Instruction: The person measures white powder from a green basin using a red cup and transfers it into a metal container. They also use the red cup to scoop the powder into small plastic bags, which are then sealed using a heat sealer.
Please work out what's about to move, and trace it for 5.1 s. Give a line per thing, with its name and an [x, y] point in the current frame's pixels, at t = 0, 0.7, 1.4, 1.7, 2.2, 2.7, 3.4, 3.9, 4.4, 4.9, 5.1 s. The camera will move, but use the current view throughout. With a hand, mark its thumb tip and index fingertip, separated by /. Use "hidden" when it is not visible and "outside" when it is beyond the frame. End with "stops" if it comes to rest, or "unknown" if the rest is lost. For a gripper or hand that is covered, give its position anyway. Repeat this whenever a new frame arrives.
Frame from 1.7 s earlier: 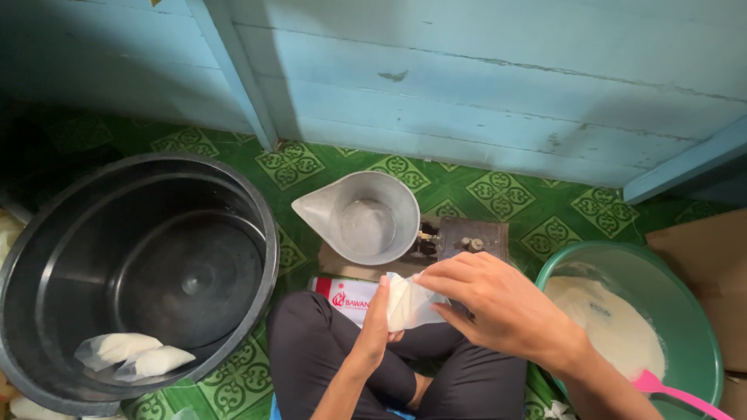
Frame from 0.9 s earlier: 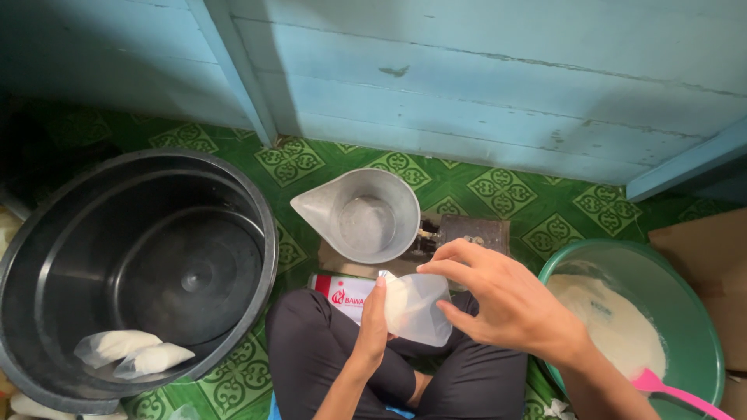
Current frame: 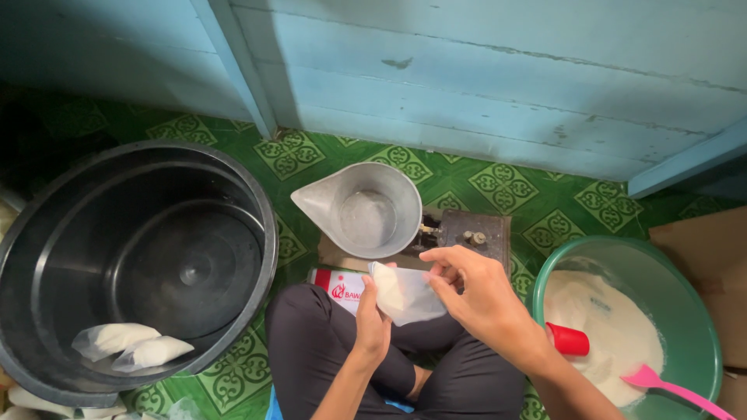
small clear plastic bag of white powder: [404, 293] [407, 244] [391, 208] [397, 208] [406, 214] [399, 214] [404, 214] stops
left hand: [364, 276]/[394, 265] [404, 245]/[382, 220] [374, 207]/[373, 192] [384, 212]/[384, 200] [398, 217]/[393, 201] [402, 225]/[392, 199] [407, 227]/[393, 203] [405, 232]/[396, 205] [408, 227]/[396, 203] [407, 222]/[394, 198] [403, 214]/[392, 191]
right hand: [429, 279]/[421, 260] [418, 226]/[418, 223] [401, 191]/[402, 189] [412, 196]/[413, 197] [417, 211]/[422, 200] [405, 214]/[404, 205] [417, 208]/[411, 202] [417, 200]/[407, 202] [409, 205]/[410, 199] [413, 208]/[415, 202] [414, 207]/[418, 200]

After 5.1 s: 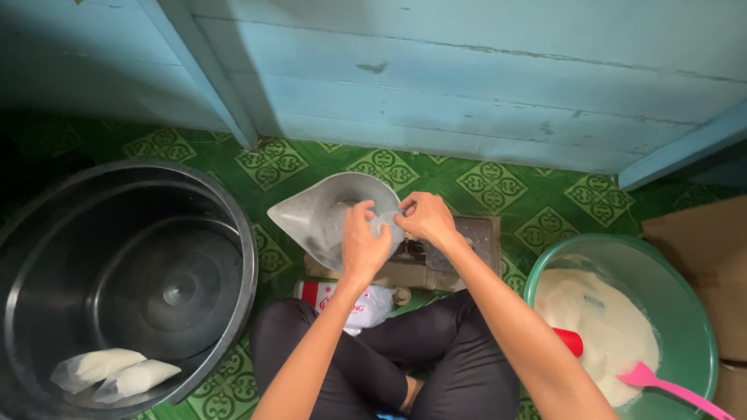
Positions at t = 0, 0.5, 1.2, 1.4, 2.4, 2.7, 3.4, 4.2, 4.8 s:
red plastic cup: [568, 342] [568, 342] [565, 344] [563, 341] [595, 329] [595, 331] [596, 336] [599, 321] [528, 249]
left hand: [383, 229]/[371, 206] [389, 290]/[389, 280] [439, 311]/[435, 306] [452, 294]/[436, 295] [443, 278]/[425, 289] [440, 287]/[423, 285] [427, 316]/[421, 306] [421, 374]/[405, 336] [414, 374]/[411, 337]
right hand: [395, 220]/[400, 211] [449, 234]/[450, 227] [569, 315]/[570, 312] [562, 334]/[575, 327] [575, 338]/[617, 327] [574, 332]/[614, 331] [603, 338]/[599, 339] [610, 328]/[607, 320] [539, 255]/[550, 236]

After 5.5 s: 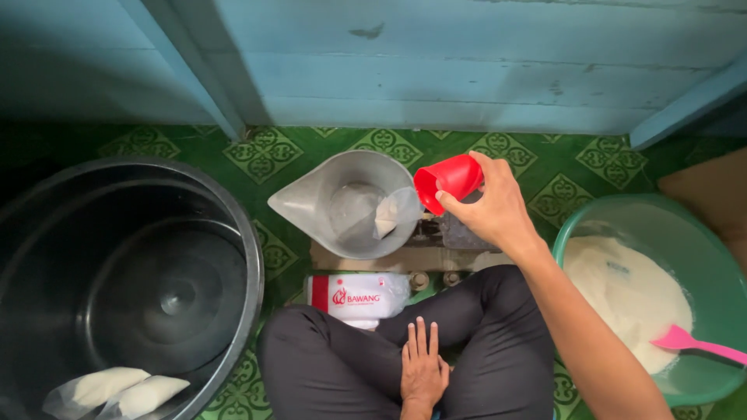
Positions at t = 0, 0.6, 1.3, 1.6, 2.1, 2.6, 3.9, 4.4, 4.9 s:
red plastic cup: [448, 182] [428, 179] [427, 178] [426, 178] [426, 179] [423, 178] [421, 180] [423, 179] [416, 181]
right hand: [440, 196]/[469, 154] [418, 205]/[449, 151] [418, 209]/[444, 150] [419, 207]/[444, 150] [418, 208]/[445, 152] [416, 208]/[440, 150] [415, 211]/[436, 151] [417, 211]/[439, 152] [411, 212]/[430, 152]

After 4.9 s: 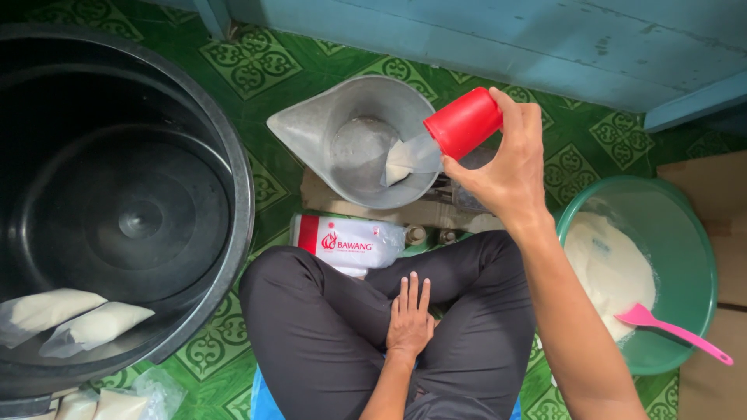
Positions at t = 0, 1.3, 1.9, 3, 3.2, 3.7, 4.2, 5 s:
red plastic cup: [463, 123] [493, 152] [620, 253] [593, 288] [599, 286] [617, 287] [620, 280] [609, 287]
left hand: [424, 312]/[427, 280] [425, 313]/[427, 279] [425, 308]/[427, 279] [439, 305]/[434, 279] [442, 305]/[439, 280] [444, 306]/[440, 280] [437, 309]/[439, 281] [438, 309]/[440, 280]
right hand: [448, 159]/[491, 88] [501, 165]/[526, 130] [628, 259]/[636, 252] [595, 287]/[598, 288] [607, 287]/[602, 284] [628, 294]/[625, 288] [600, 296]/[645, 276] [599, 289]/[625, 287]

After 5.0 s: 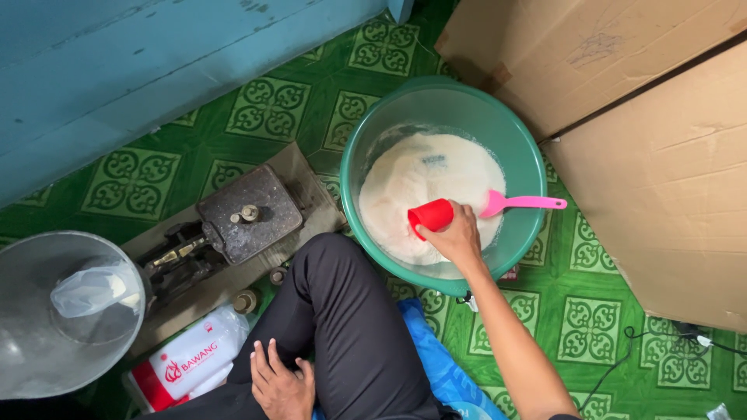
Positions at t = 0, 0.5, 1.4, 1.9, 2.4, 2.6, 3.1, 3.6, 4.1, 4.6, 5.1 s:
red plastic cup: [431, 217] [423, 220] [414, 214] [413, 197] [411, 210] [420, 214] [423, 211] [425, 209] [388, 199] [219, 238] [83, 269]
right hand: [419, 230]/[447, 203] [413, 231]/[440, 207] [402, 224]/[430, 203] [399, 216]/[439, 178] [392, 220]/[424, 204] [413, 218]/[426, 212] [427, 218]/[439, 202] [428, 218]/[442, 199] [396, 202]/[404, 182] [215, 244]/[240, 205] [74, 290]/[98, 224]

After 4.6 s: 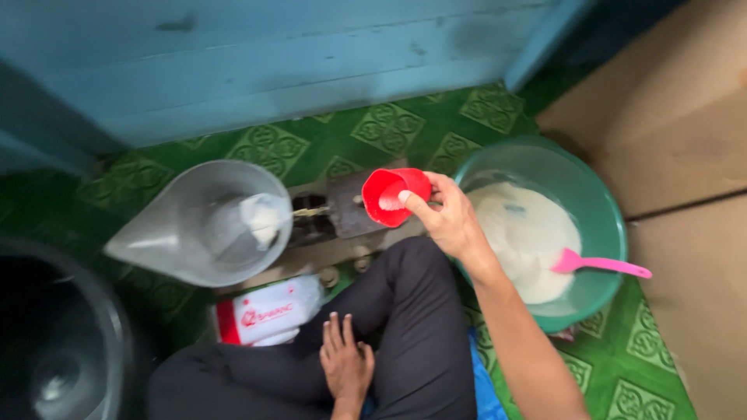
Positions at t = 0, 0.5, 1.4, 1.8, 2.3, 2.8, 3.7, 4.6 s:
red plastic cup: [396, 195] [307, 183] [262, 179] [256, 179] [254, 180] stops
right hand: [404, 195]/[412, 178] [305, 194]/[325, 156] [266, 208]/[276, 150] [260, 213]/[268, 152] [259, 214]/[267, 154] [260, 215]/[267, 154] [253, 213]/[263, 152] [249, 212]/[266, 153]

